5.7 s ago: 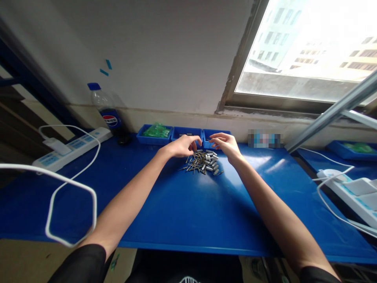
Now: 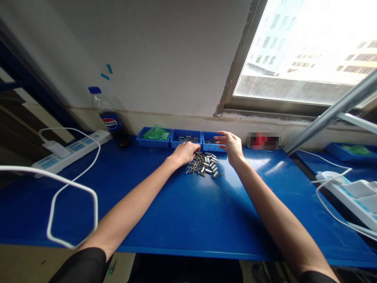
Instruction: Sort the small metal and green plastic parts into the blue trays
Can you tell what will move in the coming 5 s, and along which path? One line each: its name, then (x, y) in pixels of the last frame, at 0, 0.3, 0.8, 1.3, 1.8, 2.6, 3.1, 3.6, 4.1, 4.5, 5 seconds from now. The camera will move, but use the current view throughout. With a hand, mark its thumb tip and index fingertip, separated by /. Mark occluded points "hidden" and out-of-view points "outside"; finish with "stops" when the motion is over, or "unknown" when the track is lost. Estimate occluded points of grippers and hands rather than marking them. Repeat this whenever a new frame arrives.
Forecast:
small dark metal screw: hidden hidden hidden hidden hidden hidden hidden hidden (201, 145) (209, 140) hidden
left hand: (194, 154)/(199, 153) (193, 154)/(198, 154) (199, 147)/(200, 146) (197, 154)/(198, 152) (188, 161)/(195, 158) (201, 147)/(201, 143) (189, 160)/(194, 158) (189, 158)/(193, 157) (200, 147)/(201, 144) (193, 157)/(197, 154) (191, 158)/(194, 158)
right hand: (222, 133)/(218, 133) (217, 134)/(214, 137) (208, 138)/(204, 144) (210, 138)/(209, 143) (215, 138)/(213, 136) (206, 144)/(205, 144) (215, 136)/(214, 133) (214, 137)/(212, 136) (205, 140)/(203, 145) (213, 137)/(211, 138) (215, 138)/(212, 137)

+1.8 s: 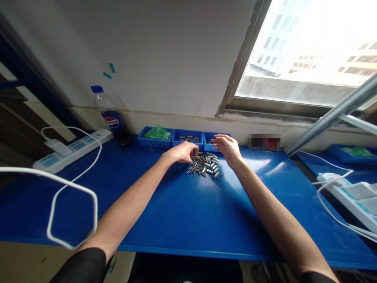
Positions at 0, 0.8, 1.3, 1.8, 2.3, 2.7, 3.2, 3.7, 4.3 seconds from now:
small dark metal screw: hidden hidden hidden hidden (203, 145) (211, 141) hidden hidden hidden
small dark metal screw: hidden hidden hidden hidden hidden hidden hidden (203, 148) (213, 140)
left hand: (190, 161)/(196, 158) (203, 148)/(202, 143) (191, 160)/(196, 158) (191, 158)/(195, 157) (202, 148)/(203, 144) (195, 157)/(198, 155) (192, 158)/(196, 158) (202, 151)/(201, 145) (195, 161)/(196, 157)
right hand: (217, 139)/(215, 137) (208, 144)/(207, 144) (217, 136)/(216, 133) (216, 138)/(214, 136) (207, 141)/(205, 145) (215, 138)/(213, 138) (216, 138)/(214, 137) (209, 141)/(207, 143) (216, 138)/(214, 137)

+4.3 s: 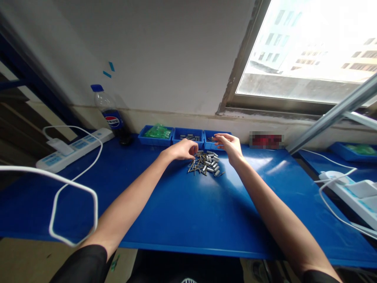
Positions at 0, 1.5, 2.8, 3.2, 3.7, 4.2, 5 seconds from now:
small dark metal screw: hidden hidden hidden (196, 155) (204, 146) (206, 142) hidden
left hand: (195, 159)/(197, 155) (188, 158)/(195, 155) (191, 160)/(196, 156) (192, 157)/(200, 154) (205, 146)/(203, 142) (206, 144)/(202, 141) (190, 159)/(197, 154)
right hand: (216, 136)/(215, 136) (212, 139)/(211, 140) (216, 137)/(217, 134) (215, 137)/(215, 136) (207, 141)/(206, 144) (210, 140)/(209, 140) (215, 137)/(217, 134)

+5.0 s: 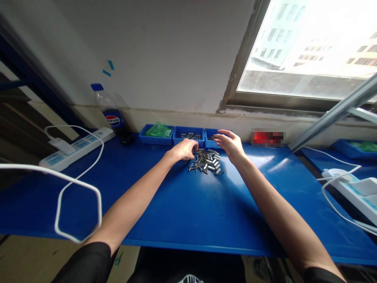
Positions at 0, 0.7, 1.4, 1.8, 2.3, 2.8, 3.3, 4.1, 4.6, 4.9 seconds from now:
small dark metal screw: hidden (203, 139) (212, 137) hidden hidden hidden hidden hidden hidden hidden
small dark metal screw: hidden hidden hidden hidden (198, 150) (203, 143) hidden hidden hidden hidden
small dark metal screw: hidden hidden hidden hidden hidden hidden hidden (202, 145) (204, 143) (214, 138)
left hand: (191, 157)/(197, 153) (207, 135)/(202, 134) (200, 154)/(200, 150) (192, 161)/(197, 159) (195, 154)/(198, 153) (202, 144)/(203, 142) (190, 167)/(196, 159) (202, 147)/(201, 144) (204, 144)/(202, 140) (194, 157)/(196, 153)
right hand: (216, 136)/(218, 132) (208, 142)/(207, 139) (213, 137)/(215, 135) (214, 136)/(216, 131) (212, 138)/(212, 135) (205, 143)/(205, 143) (214, 135)/(217, 131) (211, 138)/(212, 137) (207, 143)/(207, 141) (218, 135)/(217, 133)

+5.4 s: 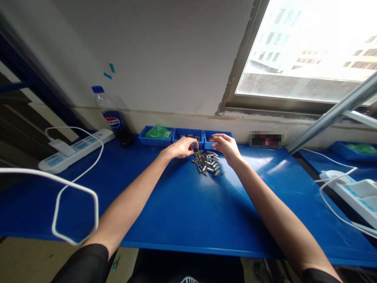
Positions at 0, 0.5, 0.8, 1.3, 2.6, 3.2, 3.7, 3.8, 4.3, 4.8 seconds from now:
small dark metal screw: (195, 150) (203, 146) (211, 139) hidden hidden hidden hidden hidden hidden hidden
small dark metal screw: hidden hidden hidden hidden hidden hidden (204, 147) (205, 146) (211, 141) hidden
left hand: (193, 154)/(198, 151) (205, 148)/(204, 142) (201, 154)/(200, 151) (193, 159)/(195, 159) (200, 154)/(198, 150) (191, 156)/(197, 156) (204, 149)/(206, 147) (206, 146)/(204, 144) (202, 153)/(201, 150) (193, 159)/(196, 160)
right hand: (214, 137)/(213, 136) (205, 145)/(205, 145) (211, 138)/(212, 138) (212, 139)/(211, 137) (207, 143)/(209, 143) (214, 138)/(214, 138) (210, 140)/(210, 141) (207, 141)/(207, 143) (211, 140)/(212, 140) (214, 138)/(214, 136)

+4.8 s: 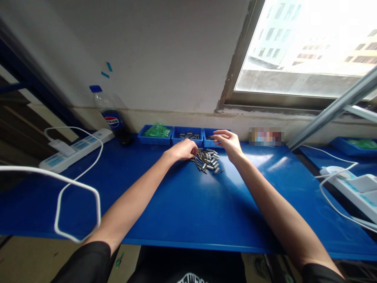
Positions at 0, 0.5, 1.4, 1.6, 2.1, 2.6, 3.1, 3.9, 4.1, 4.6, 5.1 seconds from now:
small dark metal screw: hidden hidden hidden hidden hidden (199, 150) (204, 144) hidden hidden hidden hidden
left hand: (192, 157)/(195, 158) (194, 158)/(198, 158) (201, 146)/(200, 146) (201, 147)/(200, 148) (192, 162)/(194, 162) (199, 153)/(198, 152) (204, 147)/(202, 144) (196, 161)/(199, 161) (195, 161)/(197, 161) (195, 154)/(199, 155) (202, 147)/(200, 141)
right hand: (213, 136)/(213, 134) (212, 138)/(212, 135) (203, 145)/(204, 146) (204, 144)/(205, 144) (214, 136)/(215, 133) (211, 138)/(211, 137) (206, 142)/(205, 142) (214, 135)/(213, 134) (213, 135)/(212, 135) (211, 135)/(212, 136) (203, 144)/(204, 144)

